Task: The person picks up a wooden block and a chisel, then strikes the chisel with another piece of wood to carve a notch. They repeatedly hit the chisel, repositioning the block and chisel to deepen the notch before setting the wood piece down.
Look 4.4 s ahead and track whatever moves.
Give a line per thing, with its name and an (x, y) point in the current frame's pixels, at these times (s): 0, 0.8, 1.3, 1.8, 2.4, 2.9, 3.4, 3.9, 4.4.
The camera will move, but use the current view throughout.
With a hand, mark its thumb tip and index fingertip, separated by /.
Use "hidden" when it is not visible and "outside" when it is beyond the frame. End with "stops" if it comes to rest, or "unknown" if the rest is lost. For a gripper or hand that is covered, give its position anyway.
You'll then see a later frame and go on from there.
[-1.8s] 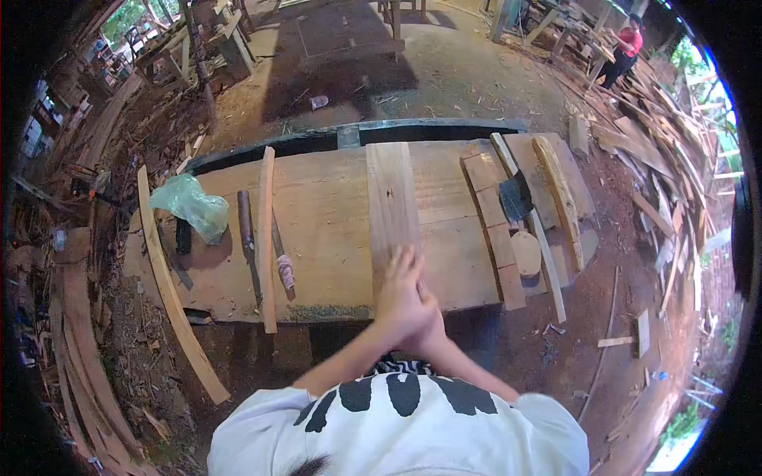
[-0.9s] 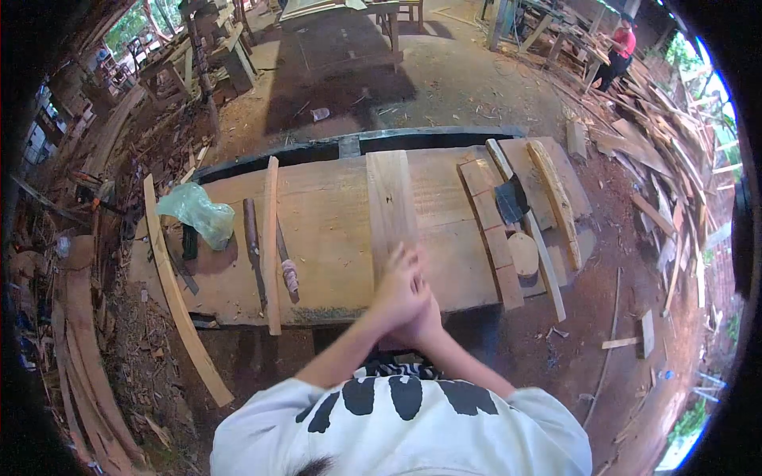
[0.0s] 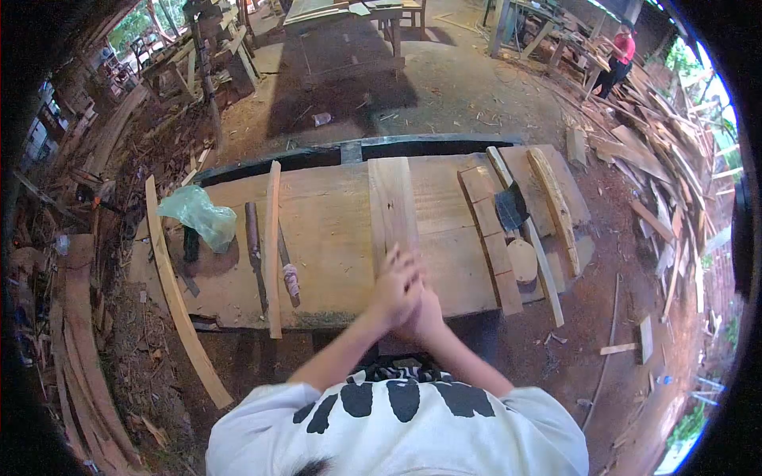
wide pale wooden plank: (395, 236) (395, 236) (395, 236) (395, 236) (395, 236) (395, 236) (375, 277) (351, 265) (332, 259)
short wooden block with notch: hidden hidden hidden hidden (390, 166) (418, 291) (437, 277) (447, 273) (453, 262)
left hand: (417, 283)/(423, 272) (408, 233)/(416, 228) (409, 216)/(413, 215) (413, 291)/(418, 286) (402, 163)/(402, 171) (426, 320)/(431, 304) (421, 279)/(382, 237) (384, 271)/(361, 229) (358, 284)/(344, 244)
right hand: (389, 308)/(392, 278) (382, 267)/(392, 235) (386, 254)/(396, 221) (386, 316)/(394, 290) (374, 192)/(375, 171) (409, 335)/(414, 302) (445, 281)/(440, 266) (447, 281)/(445, 269) (449, 280)/(448, 269)

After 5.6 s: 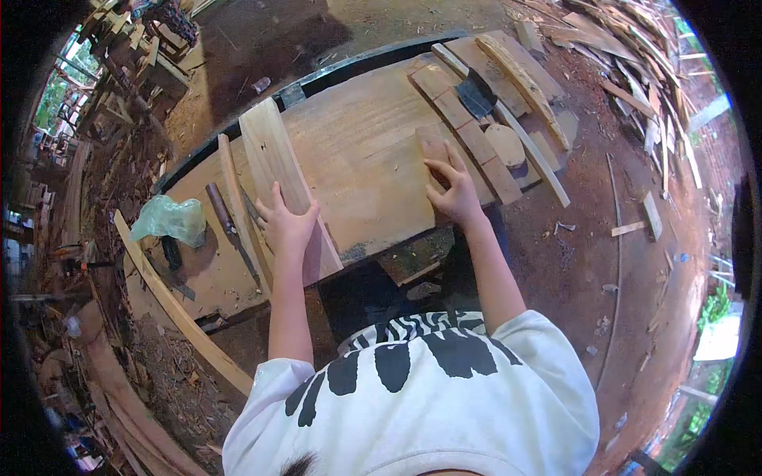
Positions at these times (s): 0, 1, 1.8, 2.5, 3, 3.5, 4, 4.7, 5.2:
wide pale wooden plank: (286, 184) (437, 131) (434, 122) stops
short wooden block with notch: (436, 161) (496, 216) (465, 160) (464, 143) (460, 137) (466, 145) stops
wooden rail with row of holes: (239, 214) (239, 214) (239, 214) (239, 214) (249, 212) (254, 226) stops
left hand: (314, 204)/(272, 183) (460, 141)/(438, 120) (443, 122)/(425, 115) (281, 245)/(271, 237) (280, 262)/(264, 247) (346, 306)/(342, 316) (419, 315)/(417, 308) (392, 321)/(393, 310) (229, 339)/(233, 337)
right hand: (434, 183)/(431, 163) (525, 249)/(521, 211) (470, 162)/(465, 141) (476, 160)/(477, 147) (430, 169)/(428, 148) (370, 224)/(363, 209) (506, 251)/(504, 234) (482, 232)/(485, 220) (506, 251)/(510, 245)

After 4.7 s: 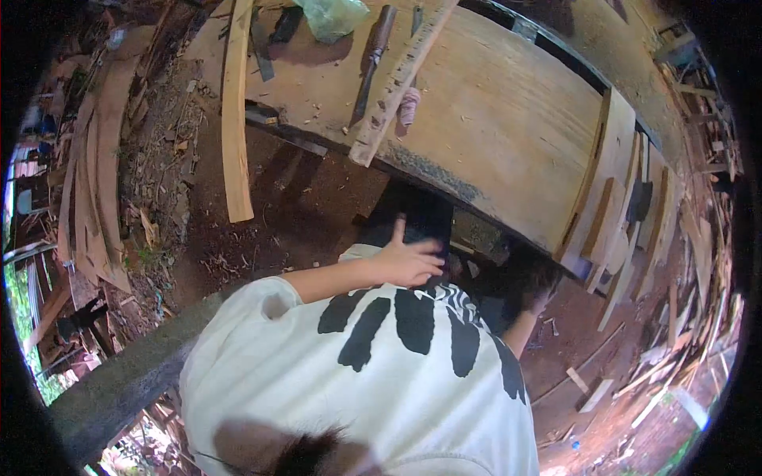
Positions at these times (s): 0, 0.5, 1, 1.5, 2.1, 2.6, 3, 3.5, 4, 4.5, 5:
short wooden block with notch: (604, 220) (604, 220) (604, 220) (604, 220) (604, 220) (604, 220) (604, 220) (604, 220) (598, 230) (595, 239) (590, 240)
long curved wooden strip: (235, 95) (235, 95) (232, 83) (274, 59) (334, 55) (360, 62) (352, 64) (348, 52) (352, 47) (351, 43) (353, 37)
left hand: (426, 271)/(432, 261) (275, 148)/(276, 148) (258, 156)/(238, 152) (303, 140)/(269, 127) (345, 143)/(318, 126) (346, 156)/(327, 135) (338, 145)/(317, 138) (335, 130)/(305, 129) (337, 129)/(303, 127) stops
right hand: (531, 274)/(540, 267) (527, 304)/(531, 302) (512, 310)/(514, 309) (499, 316)/(501, 314) (489, 323)/(491, 320) (483, 324)/(484, 322) (485, 319)/(486, 316) (608, 270)/(630, 270) (602, 272)/(606, 257) (594, 274)/(598, 271) (600, 285)/(599, 281)

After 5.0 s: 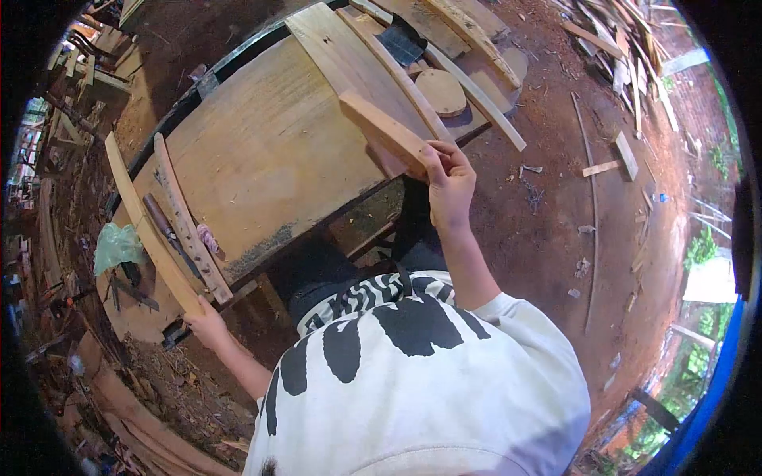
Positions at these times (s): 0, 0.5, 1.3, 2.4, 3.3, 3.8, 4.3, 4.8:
short wooden block with notch: (387, 131) (298, 177) (279, 195) stops
long curved wooden strip: (150, 244) (161, 267) stops
chisel with dark wooden handle: (168, 236) (168, 236) (168, 236) (226, 243) (337, 269) (343, 264) stops
curved wooden slat with cross grooves: (401, 77) (401, 77) (401, 77) (401, 77) (401, 77) (398, 72) (504, 60) (404, 71)
left hand: (200, 296)/(190, 314) (286, 229)/(260, 212) (186, 264)/(179, 267) (225, 273)/(224, 264) (350, 280)/(336, 268) (359, 269)/(341, 256) stops
right hand: (426, 150)/(426, 146) (282, 127)/(298, 136) (221, 253)/(209, 246) (216, 272)/(212, 243) (422, 121)/(435, 113) (433, 124)/(439, 115) (482, 156)/(488, 149) (444, 128)/(454, 117)

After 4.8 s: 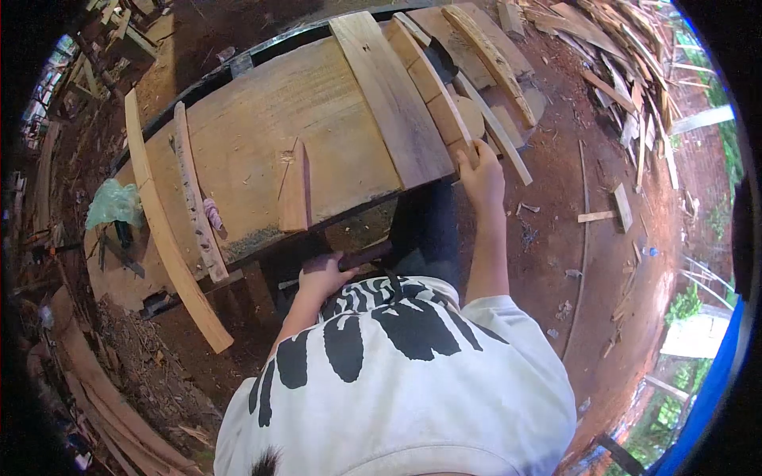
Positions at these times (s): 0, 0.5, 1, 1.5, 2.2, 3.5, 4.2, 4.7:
chisel with dark wooden handle: (341, 264) (341, 264) (322, 276) (294, 245) (308, 232) (322, 221) (356, 207) (347, 205)
flat wooden piece with red markings: (421, 63) (428, 64) (435, 65) (428, 117) (406, 170) (361, 205) (372, 188) (369, 187)
left hand: (357, 271)/(340, 257) (357, 273)/(341, 256) (338, 286)/(328, 270) (295, 248)/(284, 240) (322, 235)/(304, 217) (336, 228)/(323, 216) (369, 214)/(364, 204) (358, 213)/(356, 202)
right hand: (463, 151)/(473, 144) (405, 42)/(409, 43) (415, 36)/(423, 30) (448, 150)/(456, 149) (402, 209)/(415, 203) (353, 233)/(352, 234) (366, 239)/(363, 235) (363, 231)/(361, 235)

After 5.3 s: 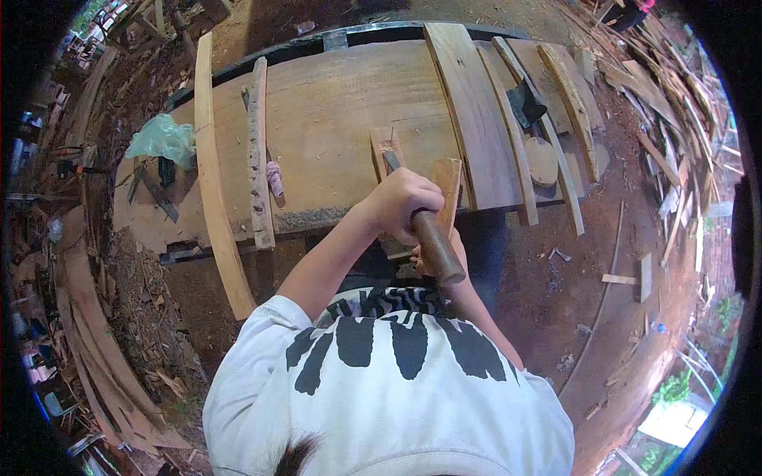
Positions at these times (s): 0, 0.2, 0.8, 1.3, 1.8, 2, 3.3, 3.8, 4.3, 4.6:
chisel with dark wooden handle: (424, 220) (420, 222) (421, 216) (421, 206) (423, 207) (420, 201) (421, 204) (421, 201) (423, 205) (424, 207)
flat wooden piece with red markings: (443, 205) (449, 206) (497, 358) (417, 283) (478, 350) (448, 270) (491, 305) (559, 382) (500, 292) (508, 365)
left hand: (421, 234)/(424, 213) (429, 231)/(420, 216) (417, 231)/(423, 210) (419, 224)/(421, 200) (419, 229)/(422, 200) (425, 222)/(426, 198) (424, 221)/(421, 198) (423, 224)/(417, 196) (424, 218)/(417, 201) (422, 219)/(417, 203)
right hand: (429, 230)/(429, 223) (429, 238)/(436, 225) (459, 312)/(469, 283) (454, 287)/(461, 261) (461, 288)/(472, 276) (455, 276)/(475, 258) (463, 293)/(474, 273) (489, 312)/(493, 306) (457, 281)/(465, 275) (473, 314)/(484, 305)

